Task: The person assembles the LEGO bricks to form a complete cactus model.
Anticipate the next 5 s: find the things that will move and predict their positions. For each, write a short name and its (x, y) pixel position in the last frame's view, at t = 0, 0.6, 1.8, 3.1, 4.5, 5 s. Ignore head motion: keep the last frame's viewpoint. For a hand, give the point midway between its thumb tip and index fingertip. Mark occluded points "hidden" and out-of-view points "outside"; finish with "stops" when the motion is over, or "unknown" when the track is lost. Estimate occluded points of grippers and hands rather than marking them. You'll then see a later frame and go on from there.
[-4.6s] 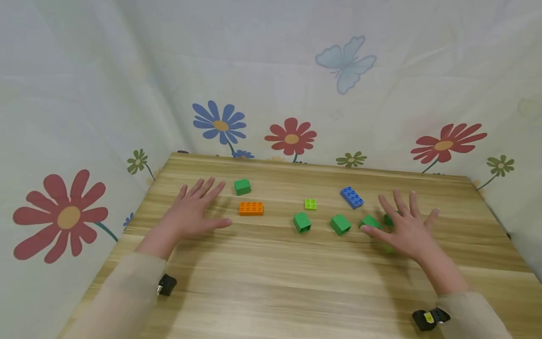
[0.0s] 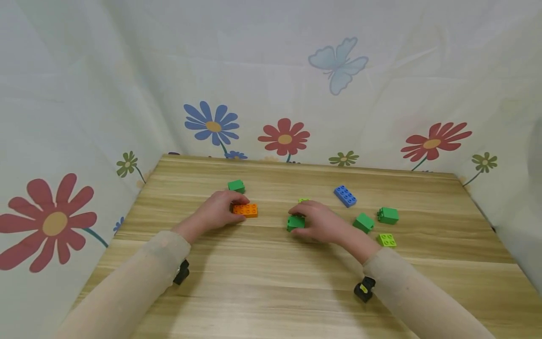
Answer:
orange 2x4 brick: (246, 210) (245, 207) (251, 202) (271, 209) (279, 210) (281, 212)
left hand: (243, 209) (242, 206) (248, 204) (267, 209) (275, 211) (278, 212)

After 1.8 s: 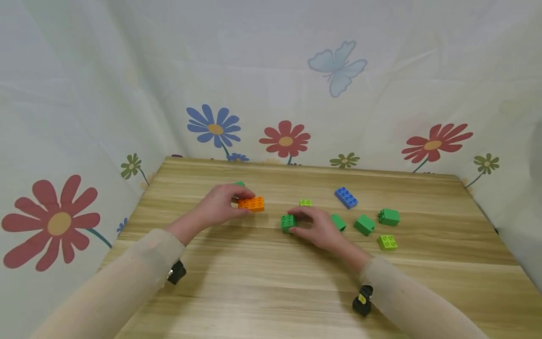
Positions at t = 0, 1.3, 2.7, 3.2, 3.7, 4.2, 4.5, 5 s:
orange 2x4 brick: (252, 203) (272, 210) (280, 211) (282, 212) (286, 216) (289, 218) stops
left hand: (249, 205) (268, 210) (276, 212) (278, 213) (282, 215) (285, 219) stops

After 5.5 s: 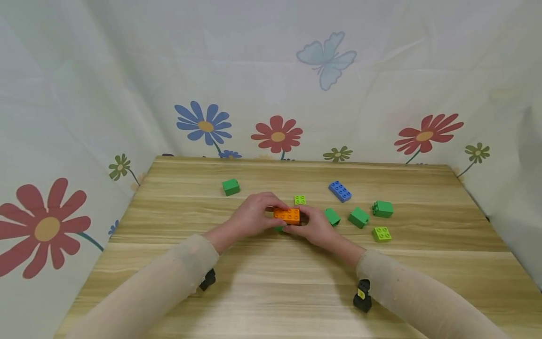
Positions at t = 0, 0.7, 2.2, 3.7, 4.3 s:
right hand: (279, 218) (279, 219) (280, 219) (283, 215) (293, 213)

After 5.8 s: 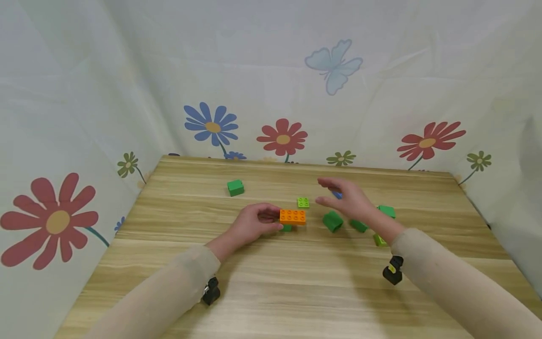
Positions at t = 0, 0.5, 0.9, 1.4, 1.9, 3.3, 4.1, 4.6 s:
lime 2x2 brick: (303, 202) (303, 202) (303, 202) (302, 202) (303, 203) (289, 208) (287, 214) (287, 214)
right hand: (311, 190) (302, 194) (299, 198) (297, 199) (296, 201) (284, 207) (281, 213) (281, 214)

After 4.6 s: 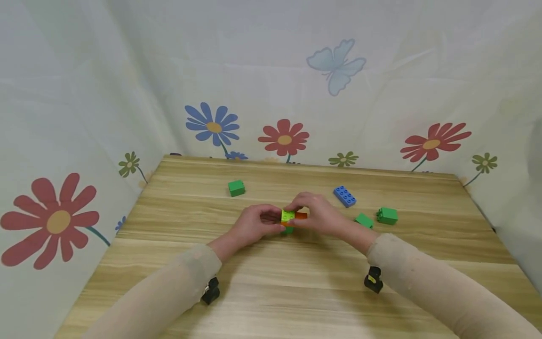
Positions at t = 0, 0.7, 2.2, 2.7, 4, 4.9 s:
right hand: (282, 216) (281, 216) (311, 200) (331, 187) (337, 195) (338, 197)

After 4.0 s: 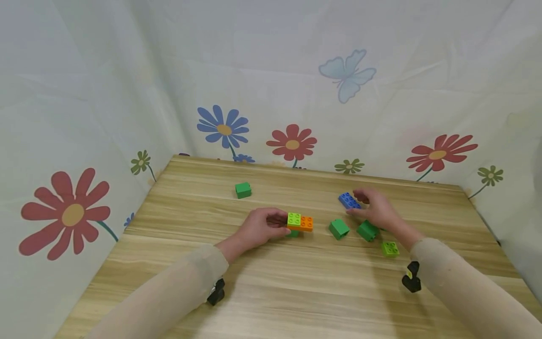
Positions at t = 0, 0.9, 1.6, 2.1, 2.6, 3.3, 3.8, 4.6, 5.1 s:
blue 2x4 brick: (350, 202) (348, 204) (348, 204) (348, 204) (341, 199) (314, 201) (300, 210) (289, 214) (288, 215)
right hand: (343, 201) (343, 202) (347, 202) (345, 204) (339, 199) (314, 202) (301, 210) (290, 214) (289, 215)

